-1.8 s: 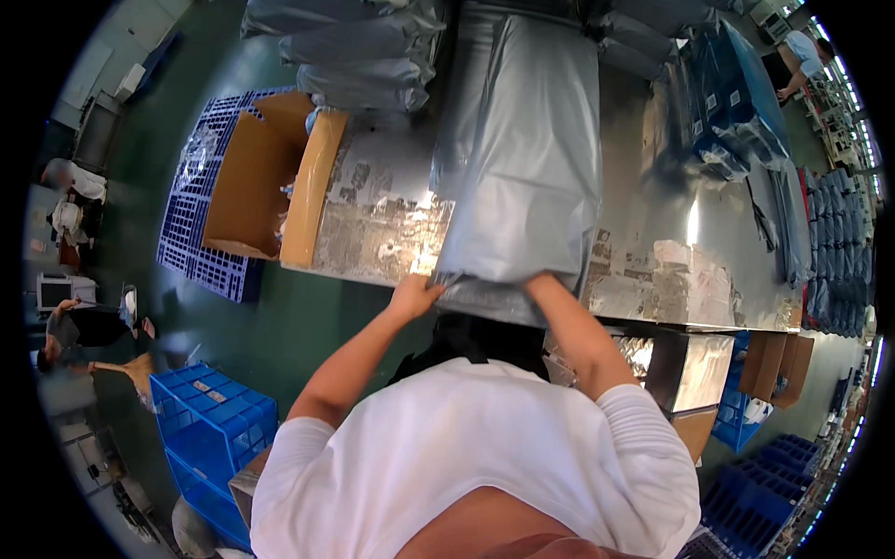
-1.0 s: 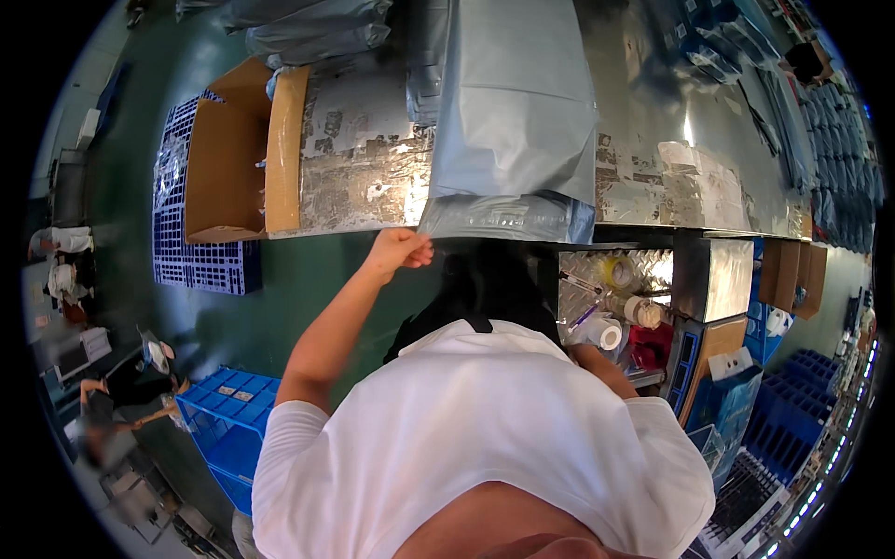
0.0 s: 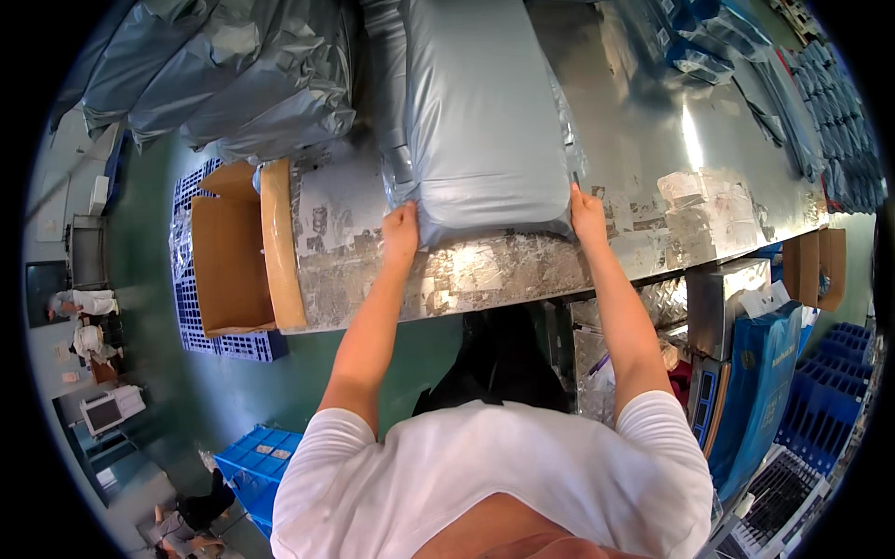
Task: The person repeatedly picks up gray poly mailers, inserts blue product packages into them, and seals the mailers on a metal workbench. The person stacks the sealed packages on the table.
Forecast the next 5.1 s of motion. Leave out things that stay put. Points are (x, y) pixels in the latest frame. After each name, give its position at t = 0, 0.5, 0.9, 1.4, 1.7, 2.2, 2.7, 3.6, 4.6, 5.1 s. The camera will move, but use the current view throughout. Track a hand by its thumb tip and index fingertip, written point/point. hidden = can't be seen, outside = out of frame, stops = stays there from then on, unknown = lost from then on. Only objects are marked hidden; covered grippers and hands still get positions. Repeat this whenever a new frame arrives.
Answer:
gray poly mailer: (485, 123) (487, 108) (538, 48) hidden outside hidden hidden hidden hidden hidden
blue Manhua product package: (755, 391) (755, 391) (755, 391) (755, 391) (755, 391) (755, 391) (772, 365) (546, 44) (478, 115) (471, 115)
left hand: (411, 207)/(412, 223) (411, 148)/(434, 150) (439, 197)/(436, 147) unknown
right hand: (571, 190)/(572, 208) (573, 153)/(547, 158) (660, 213)/(643, 156) unknown

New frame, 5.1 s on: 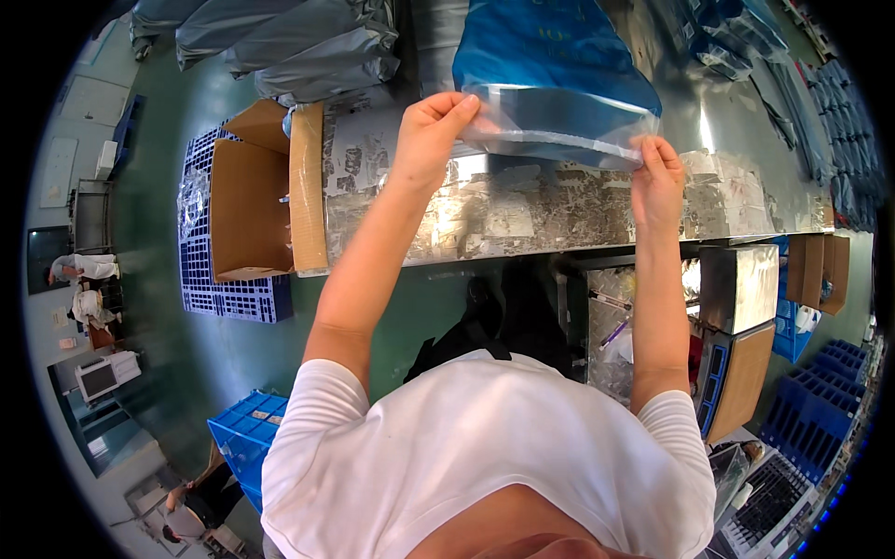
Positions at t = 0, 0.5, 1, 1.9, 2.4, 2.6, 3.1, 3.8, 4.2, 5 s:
gray poly mailer: (436, 42) (436, 42) (436, 42) (494, 31) (514, 53) (512, 73) (523, 143) (540, 122) (536, 111) (521, 157)
blue Manhua product package: (548, 42) (539, 70) (527, 130) (525, 181) (529, 206) (524, 220) (527, 298) (574, 262) hidden hidden
left hand: (472, 99)/(484, 109) (458, 153)/(466, 165) (465, 220)/(470, 214) (447, 80)/(447, 76) (448, 124)/(448, 123) (444, 166)/(444, 168) (463, 260)/(462, 256) (486, 273)/(476, 255) (473, 284)/(465, 279) (460, 266)/(466, 267)
right hand: (647, 143)/(637, 138) (618, 172)/(607, 178) (608, 211)/(592, 199) (589, 84)/(587, 76) (586, 125)/(590, 125) (584, 172)/(588, 172) (578, 252)/(574, 246) (598, 254)/(592, 239) (517, 244)/(516, 231) (494, 250)/(491, 252)

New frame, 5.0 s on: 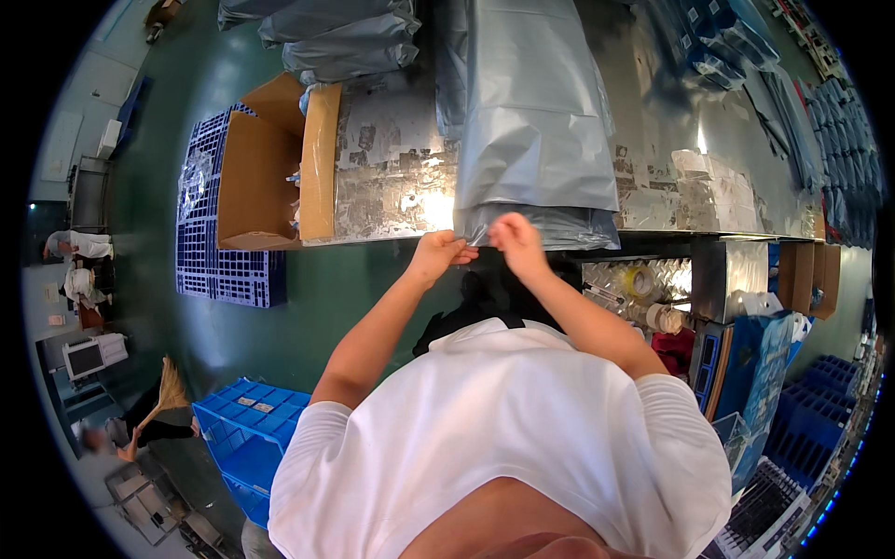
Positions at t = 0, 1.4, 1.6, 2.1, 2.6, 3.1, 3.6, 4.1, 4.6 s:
gray poly mailer: (534, 119) (537, 90) (546, 59) (528, 64) (541, 51) outside hidden hidden hidden
left hand: (464, 241)/(469, 244) (458, 193)/(468, 189) (447, 129)/(450, 142) (457, 145)/(458, 158) (470, 90)/(486, 103) outside unknown
right hand: (499, 226)/(495, 228) (617, 208)/(611, 197) (634, 150)/(628, 155) (589, 150)/(591, 162) (590, 111)/(581, 111) (733, 71)/(727, 38) unknown

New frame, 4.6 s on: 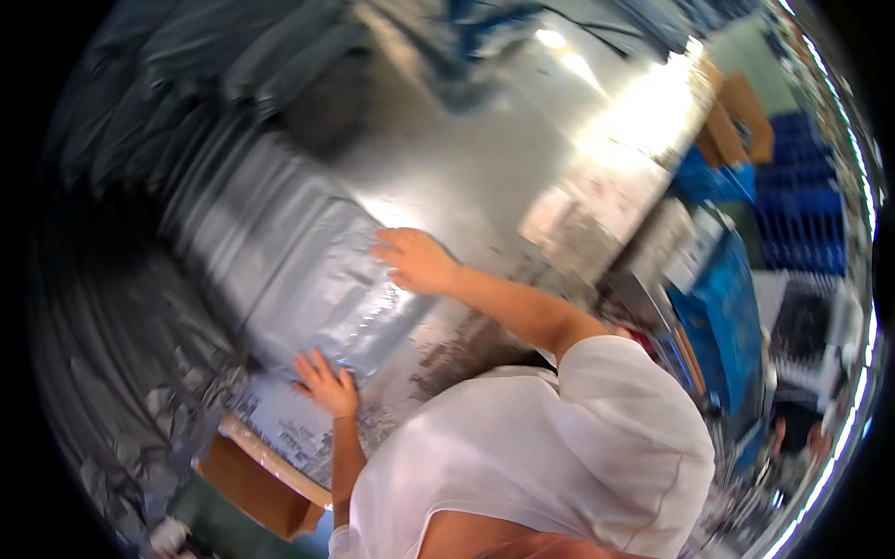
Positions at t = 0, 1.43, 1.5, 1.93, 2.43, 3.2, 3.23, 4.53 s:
gray poly mailer: (308, 259) (308, 259) (308, 259) (308, 259) hidden hidden hidden (321, 180)
blue Manhua product package: (720, 314) (273, 260) (276, 272) (311, 331) (320, 481) (316, 498) (317, 493) (407, 405)
left hand: (344, 367)/(316, 350) (346, 358)/(331, 339) (344, 358)/(329, 340) (364, 414)/(365, 411) (320, 492)/(325, 483) (315, 496)/(323, 489) (316, 492)/(324, 485) (284, 349)/(283, 342)
right hand: (402, 273)/(387, 248) (406, 231)/(411, 215) (408, 259)/(411, 243) (423, 360)/(424, 352) (426, 409)/(419, 412) (434, 434)/(422, 432) (437, 430)/(425, 429) (366, 240)/(372, 230)

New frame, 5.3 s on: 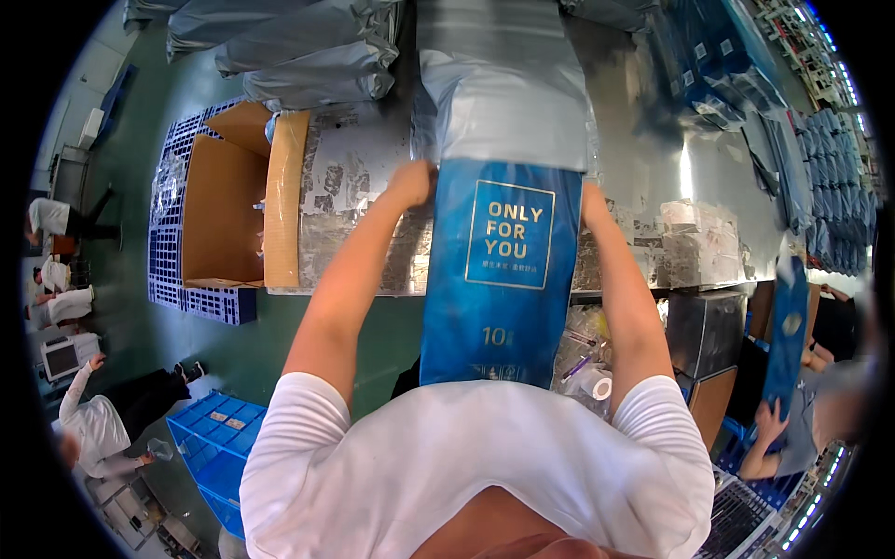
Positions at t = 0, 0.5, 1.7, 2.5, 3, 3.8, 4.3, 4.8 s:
gray poly mailer: (506, 98) (499, 177) (509, 135) (509, 142) (515, 123) (493, 84) (509, 56) (503, 74)
blue Manhua product package: (506, 252) (494, 331) hidden hidden hidden hidden hidden hidden
left hand: (432, 183)/(432, 179) (426, 305)/(431, 299) (432, 270)/(433, 274) (375, 252)/(386, 228) (424, 229)/(440, 225) (421, 166)/(420, 168) (525, 162)/(528, 125) (441, 125)/(455, 127)
right hand: (568, 192)/(571, 193) (546, 314)/(539, 296) (510, 279)/(521, 279) (617, 299)/(616, 292) (590, 243)/(587, 238) (580, 178)/(579, 185) (546, 138)/(548, 100) (571, 129)/(571, 119)

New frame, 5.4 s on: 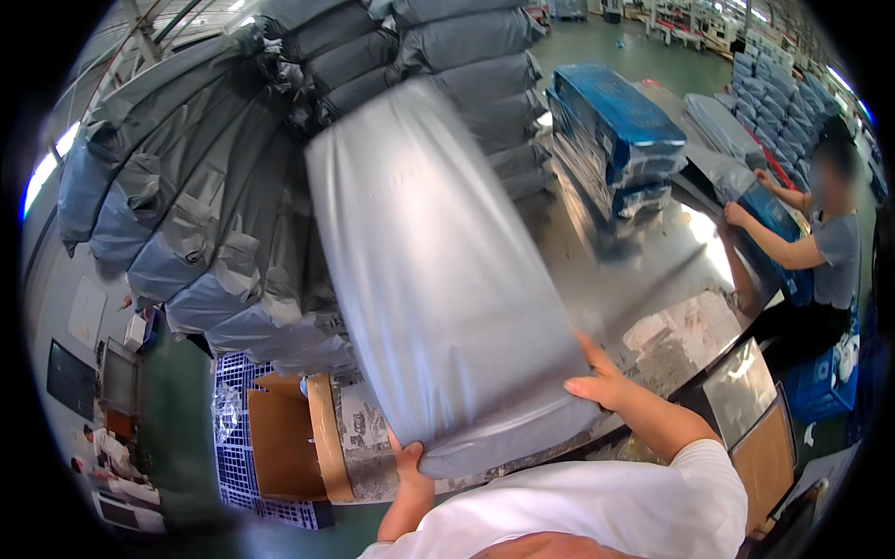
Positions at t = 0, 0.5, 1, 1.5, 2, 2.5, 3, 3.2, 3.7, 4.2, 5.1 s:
gray poly mailer: (445, 279) outside hidden hidden hidden hidden hidden hidden hidden hidden hidden
blue Manhua product package: (620, 112) (620, 112) (620, 112) (620, 112) (620, 112) (618, 114) (571, 145) (544, 201) (494, 371) (482, 395) (451, 423)
left hand: (415, 440)/(410, 400) outside (386, 18)/(364, 19) (448, 97)/(432, 96) (464, 179)/(445, 159) (455, 391)/(447, 367) (467, 392)/(456, 369) (467, 386)/(457, 365) (435, 429)/(442, 432) (466, 483)/(464, 479) (403, 465)/(416, 465)
right hand: (569, 386)/(558, 319) outside (459, 41)/(459, 8) (474, 106)/(474, 68) (496, 145)/(491, 124) (674, 156)/(687, 155) (591, 191)/(595, 199) (541, 280)/(542, 282) (581, 429)/(574, 438) (553, 471)/(552, 471) (571, 446)/(557, 456)

